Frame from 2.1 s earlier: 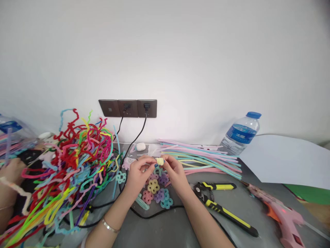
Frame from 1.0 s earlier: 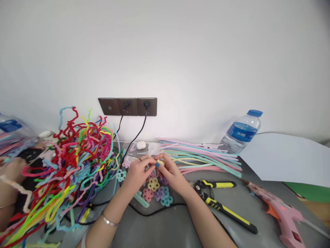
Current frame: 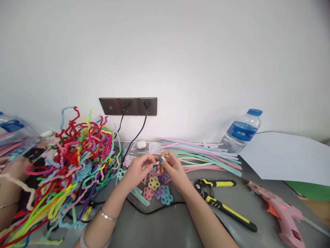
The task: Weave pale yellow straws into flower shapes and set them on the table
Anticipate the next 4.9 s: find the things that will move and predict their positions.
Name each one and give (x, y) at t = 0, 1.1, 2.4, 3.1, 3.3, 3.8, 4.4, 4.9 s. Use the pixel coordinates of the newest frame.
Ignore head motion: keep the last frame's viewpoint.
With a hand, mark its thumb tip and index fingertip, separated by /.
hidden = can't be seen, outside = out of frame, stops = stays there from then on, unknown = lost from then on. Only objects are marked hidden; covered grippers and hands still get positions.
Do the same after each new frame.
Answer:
pale yellow pipe cleaner flower: (160, 163) (158, 161) (158, 158) (163, 154) (158, 158) (157, 160) stops
right hand: (160, 157)/(162, 158) (158, 158)/(157, 161) (157, 162)/(155, 159) (160, 157)/(158, 164) (155, 160)/(154, 169) (154, 163)/(152, 169) (156, 164)/(155, 171) (156, 162)/(154, 163)

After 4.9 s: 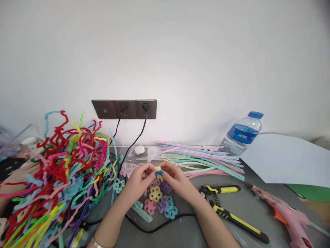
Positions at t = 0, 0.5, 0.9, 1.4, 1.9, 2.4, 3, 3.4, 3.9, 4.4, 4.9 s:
pale yellow pipe cleaner flower: (158, 169) (159, 171) (162, 175) (162, 173) (160, 170) (160, 171) (160, 172) (160, 170) (160, 172) (160, 172) (160, 169)
left hand: (157, 172)/(156, 176) (158, 175)/(156, 176) (162, 173)/(159, 177) (164, 170)/(161, 172) (161, 170)/(158, 170) (160, 173)/(158, 171) (159, 172)/(157, 173) (159, 166)/(155, 168) (161, 173)/(160, 171) (161, 173)/(157, 173) (160, 168)/(157, 167)
right hand: (159, 172)/(155, 172) (160, 171)/(160, 174) (163, 173)/(165, 174) (164, 169)/(165, 171) (162, 169)/(162, 171) (161, 170)/(160, 171) (161, 172)/(163, 173) (162, 168)/(164, 171) (162, 168)/(163, 168) (161, 172)/(162, 173) (163, 171)/(163, 170)

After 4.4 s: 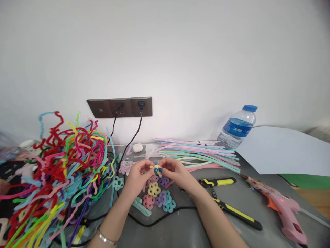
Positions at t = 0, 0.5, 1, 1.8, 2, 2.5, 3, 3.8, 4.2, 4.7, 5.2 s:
left hand: (158, 169)/(154, 169) (157, 164)/(154, 164) (156, 167)/(155, 166) (156, 163)/(152, 165) (155, 162)/(151, 164) (154, 167)/(157, 167) (154, 171)/(156, 171) (156, 164)/(154, 164) (155, 162)/(154, 162) (153, 161)/(151, 162) (156, 162)/(154, 164)
right hand: (158, 168)/(159, 170) (160, 167)/(160, 166) (158, 166)/(157, 164) (156, 166)/(157, 165) (158, 165)/(157, 164) (157, 166)/(158, 166) (156, 168)/(157, 168) (160, 163)/(159, 162) (160, 161)/(160, 162) (160, 161)/(161, 164) (160, 163)/(162, 159)

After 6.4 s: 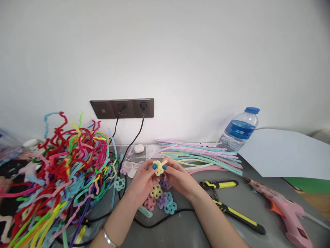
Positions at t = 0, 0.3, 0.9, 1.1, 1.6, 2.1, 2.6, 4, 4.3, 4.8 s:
left hand: (158, 165)/(157, 165) (160, 168)/(161, 169) (156, 163)/(157, 161) (160, 167)/(161, 164) (163, 174)/(161, 162) (158, 168)/(156, 158) (157, 166)/(159, 170) (157, 167)/(156, 160) (156, 167)/(156, 167) (161, 167)/(160, 170)
right hand: (163, 166)/(163, 168) (161, 172)/(162, 171) (162, 164)/(167, 167) (163, 164)/(165, 165) (164, 164)/(163, 165) (165, 167)/(161, 167) (162, 167)/(159, 170) (161, 163)/(159, 160) (161, 163)/(161, 167) (162, 166)/(161, 169)

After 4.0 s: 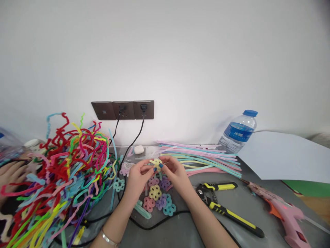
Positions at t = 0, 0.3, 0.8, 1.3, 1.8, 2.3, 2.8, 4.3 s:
left hand: (156, 169)/(155, 161) (155, 169)/(155, 168) (160, 168)/(159, 171) (161, 172)/(160, 177) (161, 167)/(159, 169) (162, 172)/(162, 175) (161, 168)/(160, 172) (161, 169)/(161, 170)
right hand: (160, 164)/(158, 161) (160, 164)/(160, 168) (161, 167)/(160, 170) (160, 169)/(159, 172) (161, 163)/(163, 168) (163, 167)/(165, 170) (163, 164)/(164, 169) (162, 166)/(162, 169)

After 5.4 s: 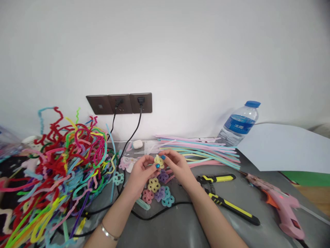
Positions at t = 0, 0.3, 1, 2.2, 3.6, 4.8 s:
left hand: (160, 163)/(155, 161) (158, 160)/(156, 155) (161, 166)/(161, 165) (154, 159)/(154, 157) (156, 160)/(154, 160) (157, 160)/(155, 162)

